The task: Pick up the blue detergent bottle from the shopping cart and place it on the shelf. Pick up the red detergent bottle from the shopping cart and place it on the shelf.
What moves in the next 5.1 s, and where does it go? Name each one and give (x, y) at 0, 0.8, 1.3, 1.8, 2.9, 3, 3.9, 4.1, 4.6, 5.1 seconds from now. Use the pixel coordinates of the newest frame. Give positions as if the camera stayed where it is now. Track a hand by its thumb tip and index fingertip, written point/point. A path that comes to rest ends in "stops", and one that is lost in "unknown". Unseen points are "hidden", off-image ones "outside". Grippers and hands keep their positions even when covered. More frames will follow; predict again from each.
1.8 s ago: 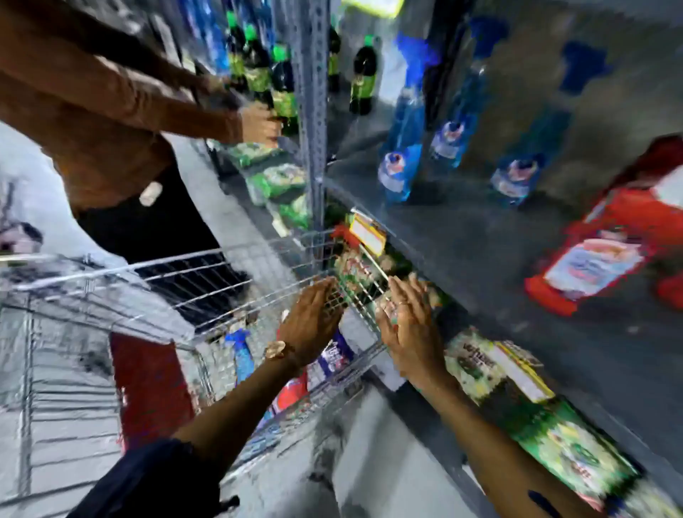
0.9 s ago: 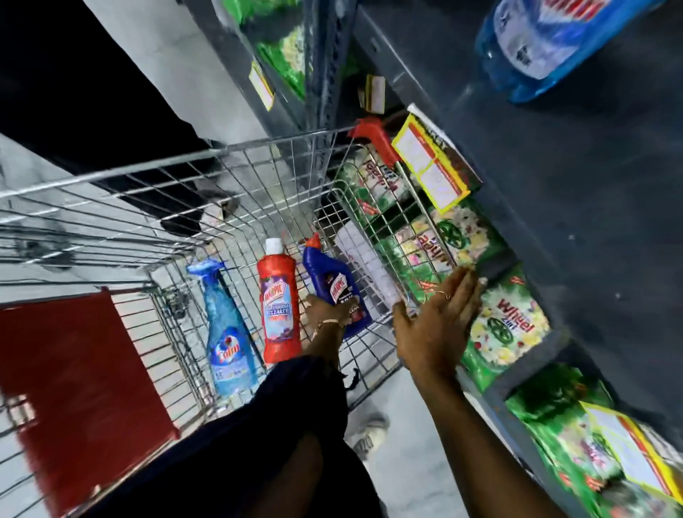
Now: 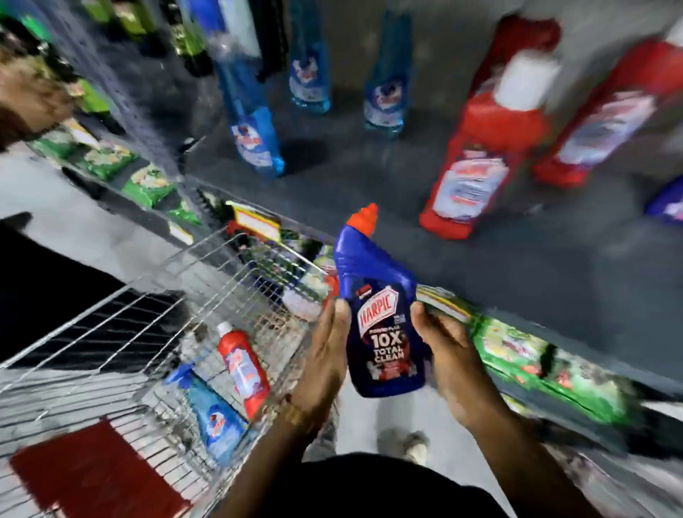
blue Harpic detergent bottle: (378, 315) outside outside outside hidden hidden hidden hidden outside outside
red Harpic detergent bottle: (243, 370) (243, 370) (243, 370) (243, 370) (243, 370) (252, 369) (233, 309) (305, 308) (479, 349) (634, 228)
left hand: (351, 304)/(362, 295) outside outside outside (241, 374)/(224, 381) (249, 371)/(232, 381) (226, 334)/(223, 307) (267, 321)/(296, 317) (462, 348)/(475, 343) (607, 239)/(623, 232)
right hand: (403, 303)/(390, 310) outside outside outside (249, 359)/(256, 340) (255, 358)/(258, 341) (245, 305)/(236, 315) (318, 306)/(308, 309) (519, 356)/(495, 346) (659, 260)/(650, 237)

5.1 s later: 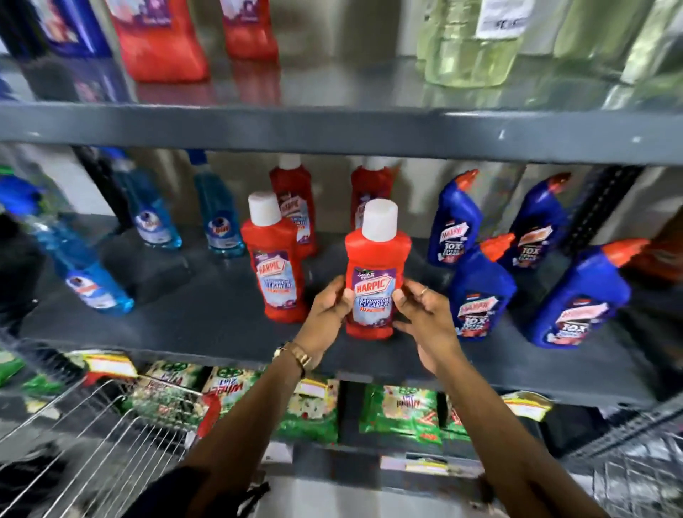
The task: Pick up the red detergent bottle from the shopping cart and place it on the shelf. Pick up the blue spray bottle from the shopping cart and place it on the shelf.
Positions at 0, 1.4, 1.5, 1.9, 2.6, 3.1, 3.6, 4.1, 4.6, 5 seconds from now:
red Harpic detergent bottle: (375, 278) hidden hidden hidden hidden (345, 275) stops
blue Colin spray bottle: outside outside outside outside outside (85, 431) (173, 362) (174, 258) (182, 253) (180, 252)
left hand: (358, 289)/(368, 282) outside outside outside outside (63, 492)/(64, 466) (147, 404)/(162, 379) (158, 287)/(161, 271) (163, 294)/(150, 278) (216, 299)/(157, 278)
right hand: (395, 294)/(389, 280) outside outside outside outside (108, 435)/(112, 432) (199, 376)/(190, 377) (185, 280)/(195, 274) (204, 299)/(216, 286) (297, 325)/(355, 318)

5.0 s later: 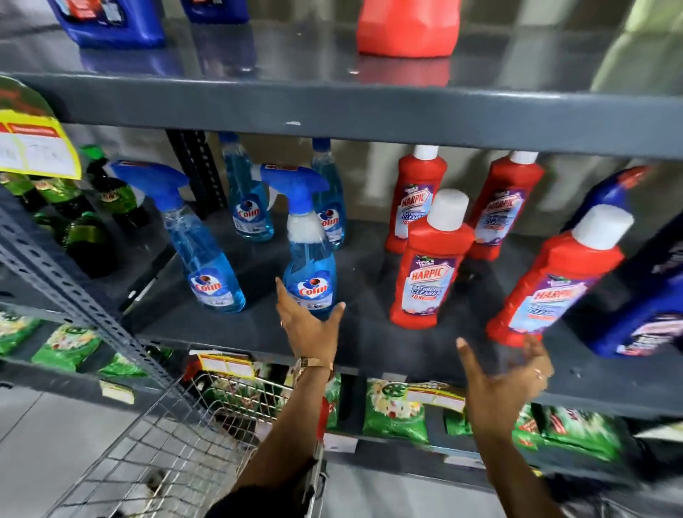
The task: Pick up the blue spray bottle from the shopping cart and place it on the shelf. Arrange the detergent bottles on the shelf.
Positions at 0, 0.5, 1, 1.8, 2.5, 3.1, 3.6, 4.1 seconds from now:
blue Harpic detergent bottle: (644, 318) (644, 318) (644, 318) (644, 318) (644, 318) (644, 318) outside outside
left hand: (347, 303)/(281, 278) (343, 300)/(271, 283) (251, 304)/(185, 283) (276, 305)/(191, 306) (451, 324)/(389, 282) (349, 299)/(282, 277) (409, 334)/(338, 311) (462, 359)/(417, 327)
right hand: (460, 341)/(518, 335) (488, 324)/(559, 313) (489, 317)/(554, 306) (485, 318)/(545, 307) (488, 323)/(535, 324) (568, 325)/(575, 329) (583, 328)/(675, 326) (594, 329)/(667, 321)

